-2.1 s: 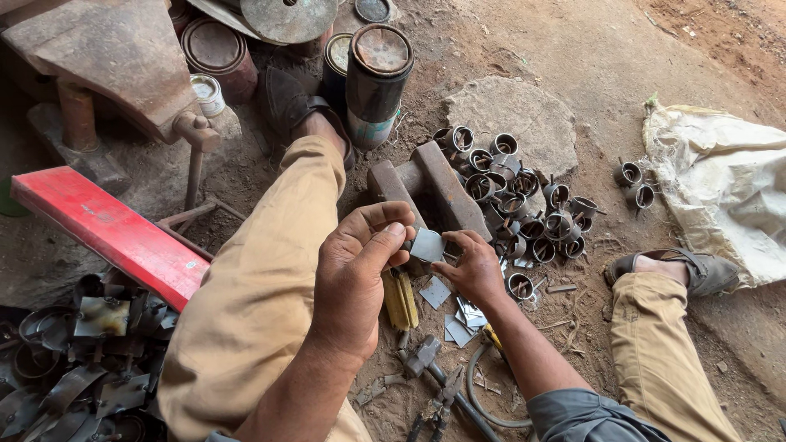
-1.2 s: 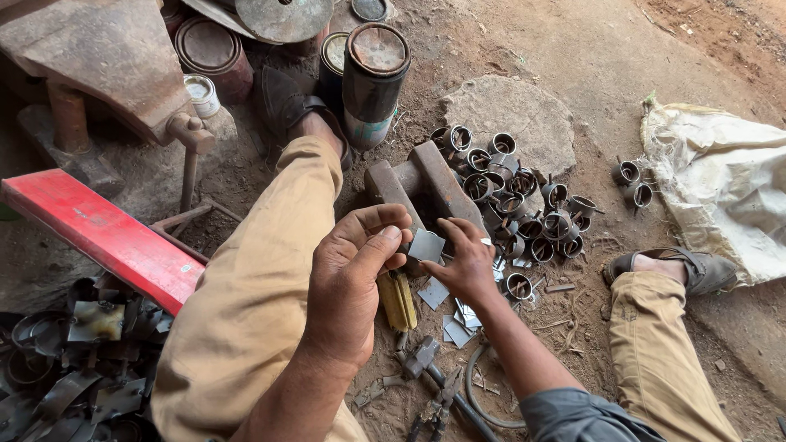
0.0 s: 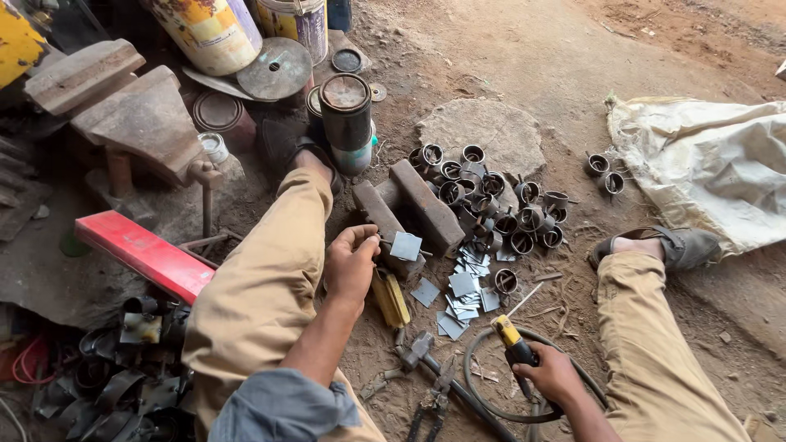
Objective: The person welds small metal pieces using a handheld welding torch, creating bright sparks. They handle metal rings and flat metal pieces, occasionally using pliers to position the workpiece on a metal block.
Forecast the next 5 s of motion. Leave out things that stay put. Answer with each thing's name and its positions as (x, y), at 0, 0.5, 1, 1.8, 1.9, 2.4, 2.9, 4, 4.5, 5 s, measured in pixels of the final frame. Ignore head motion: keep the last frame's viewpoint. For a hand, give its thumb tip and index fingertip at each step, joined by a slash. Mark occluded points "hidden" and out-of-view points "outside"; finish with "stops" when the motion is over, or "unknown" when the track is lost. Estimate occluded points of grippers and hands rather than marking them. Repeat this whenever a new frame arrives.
yellow and black welding electrode holder: (516, 347) (566, 285) (541, 283) (519, 282) (515, 283) (507, 279) (507, 284) (456, 277) stops
left hand: (376, 238)/(379, 229) (409, 301)/(403, 280) (419, 268)/(386, 241) (428, 272)/(388, 248) (427, 271)/(389, 247) (426, 272)/(391, 248) (427, 276)/(387, 250) (414, 300)/(413, 257) (408, 304)/(412, 256) (407, 301)/(413, 255)
right hand: (509, 364)/(515, 341) (570, 296)/(558, 288) (541, 313)/(548, 293) (522, 335)/(536, 309) (520, 333)/(533, 309) (516, 332)/(532, 300) (497, 338)/(518, 323) (451, 320)/(468, 316) stops

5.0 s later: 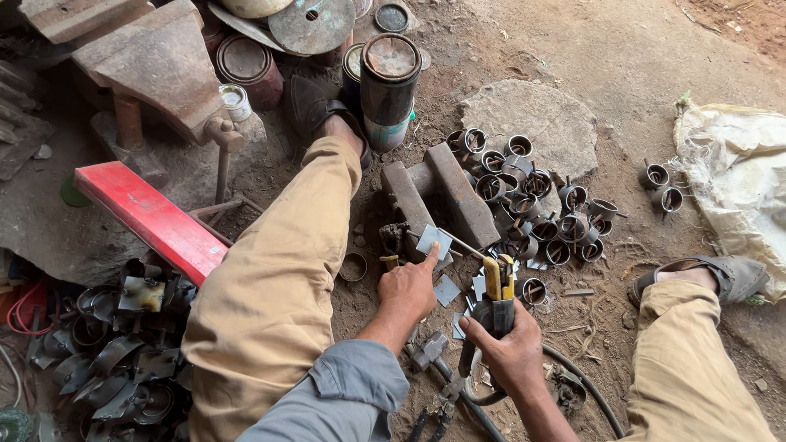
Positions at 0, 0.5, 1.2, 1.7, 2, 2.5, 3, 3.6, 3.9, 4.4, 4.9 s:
yellow and black welding electrode holder: (500, 302) (500, 301) (498, 301) (503, 301) (501, 301) (497, 300) (529, 307) (504, 301) stops
left hand: (421, 290)/(434, 243) (421, 289)/(433, 242) (422, 292)/(433, 244) (420, 291)/(431, 242) (421, 290)/(432, 242) (422, 286)/(432, 242) (417, 254)/(419, 230) (422, 280)/(428, 247) (421, 289)/(429, 244) stops
right hand: (464, 323)/(483, 320) (463, 322)/(483, 319) (462, 322)/(481, 320) (464, 320)/(481, 318) (464, 321)/(482, 319) (464, 320)/(482, 318) (484, 324)/(504, 325) (468, 319)/(488, 313) (467, 318)/(487, 309) (466, 319)/(485, 315) (466, 319)/(486, 317)

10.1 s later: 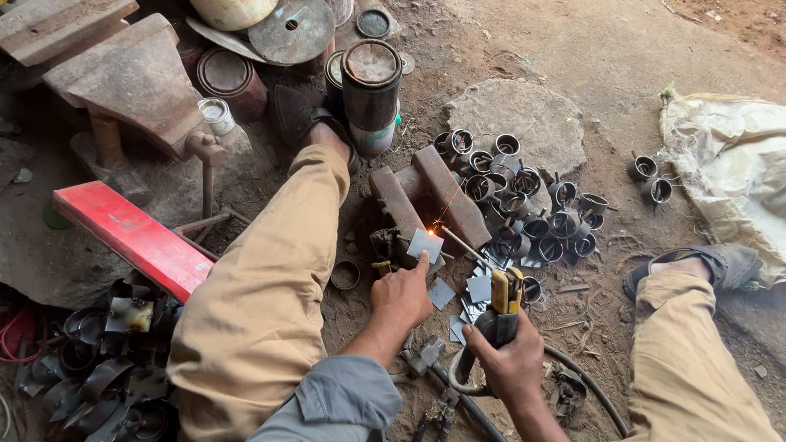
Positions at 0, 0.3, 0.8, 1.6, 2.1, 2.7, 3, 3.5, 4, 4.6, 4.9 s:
yellow and black welding electrode holder: (505, 316) (510, 334) (506, 329) (511, 328) (503, 329) stops
left hand: (413, 293)/(419, 247) (416, 296)/(423, 249) (410, 299)/(411, 246) (418, 302)/(426, 252) (416, 298)/(421, 266) (415, 296)/(425, 252) (412, 299)/(423, 256) (415, 296)/(424, 253) (415, 296)/(421, 268) (413, 299)/(424, 253) (411, 297)/(423, 254)
right hand: (468, 330)/(487, 327) (473, 348)/(491, 345) (469, 345)/(486, 342) (473, 343)/(492, 341) (468, 345)/(485, 343) stops

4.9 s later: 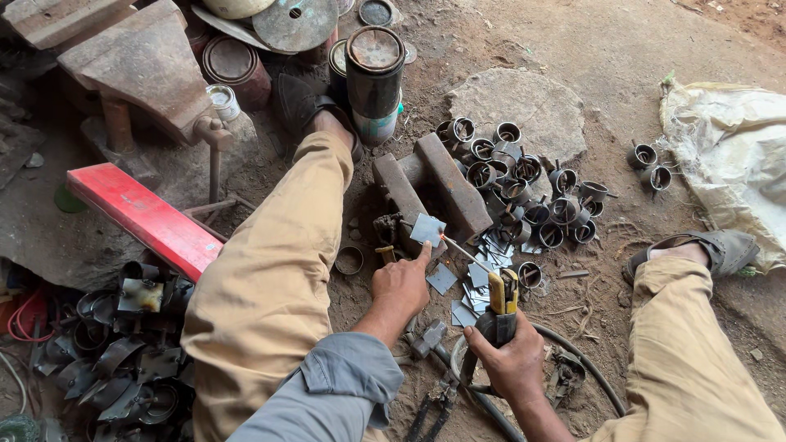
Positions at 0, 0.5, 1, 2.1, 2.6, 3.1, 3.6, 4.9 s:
yellow and black welding electrode holder: (504, 314) (523, 314) (531, 310) (674, 329) (661, 327) (641, 321) (638, 313) (484, 336)
metal pliers with dark handles: (438, 397) (438, 397) (438, 397) (438, 397) (444, 379) (445, 376) (471, 371) (395, 250)
left hand: (413, 285)/(425, 243) (414, 284)/(427, 243) (410, 286)/(423, 241) (405, 339)/(406, 320) (446, 414)/(404, 391) (444, 418)/(406, 390) (456, 378)/(428, 369) (371, 273)/(371, 250)
right hand: (469, 331)/(486, 328) (484, 321)/(504, 315) (490, 319)/(508, 320) (619, 326)/(639, 330) (608, 325)/(626, 328) (588, 321)/(608, 321) (588, 313)/(604, 315) (461, 353)/(477, 339)

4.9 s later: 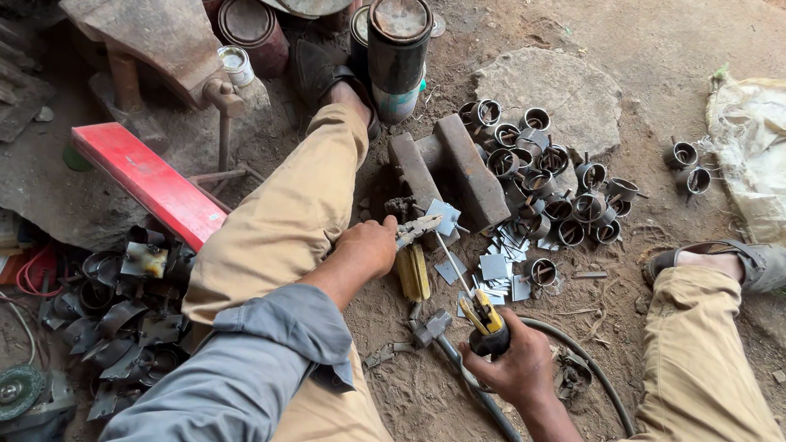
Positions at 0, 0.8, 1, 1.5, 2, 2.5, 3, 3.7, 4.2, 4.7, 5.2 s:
left hand: (380, 255)/(382, 231) (375, 255)/(377, 238) (372, 259)/(372, 238) (368, 269)/(373, 231) (368, 271)/(374, 231) (374, 266)/(374, 234) stops

